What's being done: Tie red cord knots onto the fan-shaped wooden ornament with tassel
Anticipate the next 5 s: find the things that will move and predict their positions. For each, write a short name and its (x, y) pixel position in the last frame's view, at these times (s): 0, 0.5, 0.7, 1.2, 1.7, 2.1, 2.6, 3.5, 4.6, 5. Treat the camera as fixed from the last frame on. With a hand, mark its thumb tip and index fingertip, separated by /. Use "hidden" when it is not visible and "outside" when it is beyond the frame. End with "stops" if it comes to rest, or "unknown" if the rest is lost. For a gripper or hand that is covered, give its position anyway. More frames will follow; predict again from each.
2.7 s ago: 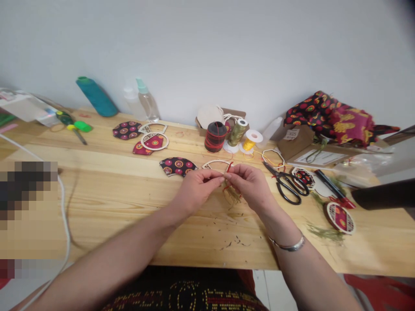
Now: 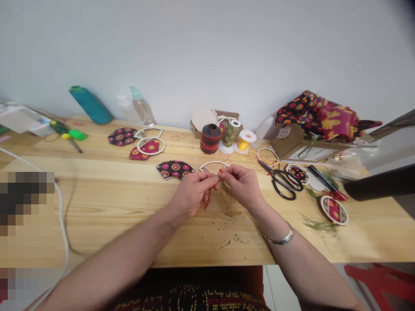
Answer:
left hand: (222, 177)/(221, 183) (223, 174)/(221, 179) (223, 176)/(220, 182) (223, 184)/(226, 188) (215, 176)/(215, 171) (221, 179)/(225, 173) (222, 179)/(222, 179) (216, 171)/(215, 175) (220, 174)/(218, 176) (222, 177)/(221, 181)

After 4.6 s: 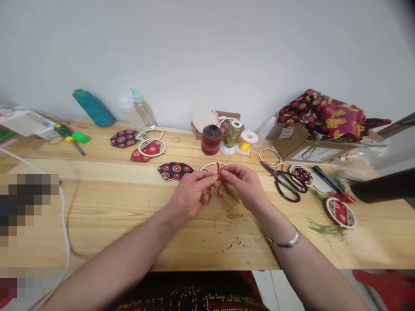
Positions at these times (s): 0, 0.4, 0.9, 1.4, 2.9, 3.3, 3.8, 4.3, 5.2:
left hand: (221, 175)/(219, 178) (224, 179)/(223, 183) (224, 179)/(221, 186) (224, 179)/(219, 187) (217, 180)/(215, 180) (224, 185)/(226, 174) (225, 181)/(224, 185) (226, 183)/(225, 185) (218, 174)/(216, 176)
right hand: (221, 172)/(220, 173) (218, 173)/(223, 178) (221, 173)/(227, 179) (219, 176)/(225, 180) (223, 170)/(229, 178) (221, 175)/(225, 182) (220, 176)/(226, 182) (221, 177)/(226, 183) (217, 187)/(218, 189)

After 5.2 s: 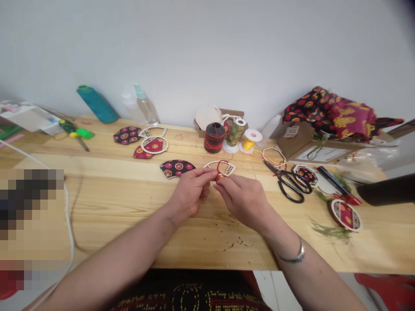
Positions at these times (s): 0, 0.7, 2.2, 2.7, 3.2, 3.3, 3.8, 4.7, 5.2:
red and yellow knotting cord: (219, 174) (223, 174) (226, 176) (228, 178) (228, 178) (227, 178) (227, 177) (226, 179) (223, 175)
left hand: (220, 172)/(218, 174) (223, 175)/(223, 177) (227, 178)/(228, 179) (231, 186)/(230, 188) (229, 187)/(230, 191) (226, 184)/(224, 187) (230, 183)/(229, 174) (227, 182)/(228, 181) (225, 175)/(223, 177)
right hand: (219, 185)/(220, 188) (225, 172)/(225, 173) (227, 172)/(229, 178) (229, 170)/(229, 176) (226, 170)/(232, 177) (226, 169)/(232, 176) (224, 175)/(226, 179) (222, 176)/(227, 179) (226, 172)/(226, 181)

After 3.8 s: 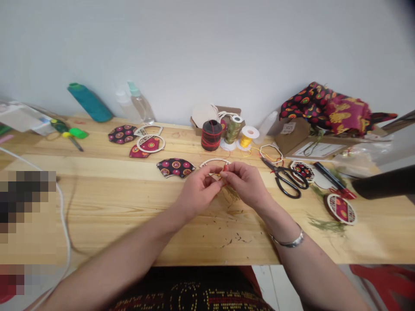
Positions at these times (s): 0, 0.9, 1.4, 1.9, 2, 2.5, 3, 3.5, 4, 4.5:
red and yellow knotting cord: (224, 175) (223, 176) (220, 172) (215, 172) (215, 171) (218, 170) (222, 176) stops
left hand: (227, 181)/(227, 172) (225, 179)/(225, 179) (222, 172)/(220, 174) (219, 171)/(217, 173) (218, 171)/(216, 173) (220, 171)/(218, 173) (226, 177)/(223, 182) stops
right hand: (221, 173)/(223, 177) (219, 173)/(225, 177) (223, 170)/(223, 178) (216, 185)/(217, 188) (218, 187)/(216, 191) (224, 167)/(225, 170) (221, 168)/(224, 176) (222, 169)/(226, 178) (222, 168)/(224, 178) (221, 174)/(225, 178)

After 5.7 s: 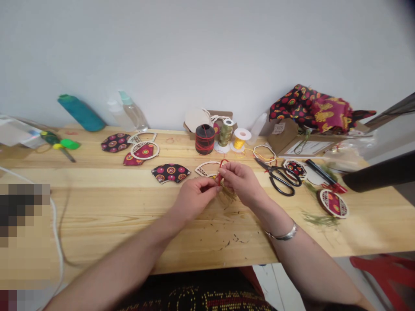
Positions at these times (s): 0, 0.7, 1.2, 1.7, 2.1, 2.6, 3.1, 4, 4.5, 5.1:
red and yellow knotting cord: (220, 177) (218, 177) (218, 175) (217, 176) (215, 176) (212, 174) (210, 175) (217, 177) (217, 180) (220, 176)
left hand: (221, 187)/(223, 190) (209, 174)/(209, 174) (218, 182)/(221, 177) (220, 180)/(220, 180) (217, 178)/(217, 179) (213, 174)/(212, 175) (212, 174)/(210, 175) (219, 178)/(219, 181) stops
right hand: (217, 169)/(222, 176) (216, 170)/(222, 176) (214, 174)/(218, 180) (213, 174)/(218, 180) (214, 173)/(216, 180) (215, 179)/(216, 183) (210, 192)/(210, 195) (213, 173)/(215, 179) (214, 177)/(215, 178) (221, 171)/(221, 177)

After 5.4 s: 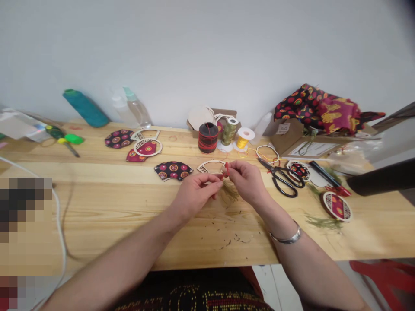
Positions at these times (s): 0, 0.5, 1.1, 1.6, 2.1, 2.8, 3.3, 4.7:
red and yellow knotting cord: (226, 175) (223, 177) (221, 175) (223, 175) (223, 176) (218, 174) (213, 176) (221, 178)
left hand: (224, 182)/(223, 186) (222, 185)/(227, 187) (213, 175)/(213, 169) (221, 183)/(222, 173) (222, 179)/(221, 181) (217, 174)/(216, 176) (216, 173)/(213, 174) (223, 181)/(222, 184)
right hand: (225, 169)/(223, 175) (221, 167)/(225, 175) (218, 170)/(224, 177) (216, 174)/(219, 178) (216, 174)/(220, 178) (218, 174)/(216, 179) (214, 183)/(212, 187) (218, 171)/(220, 178)

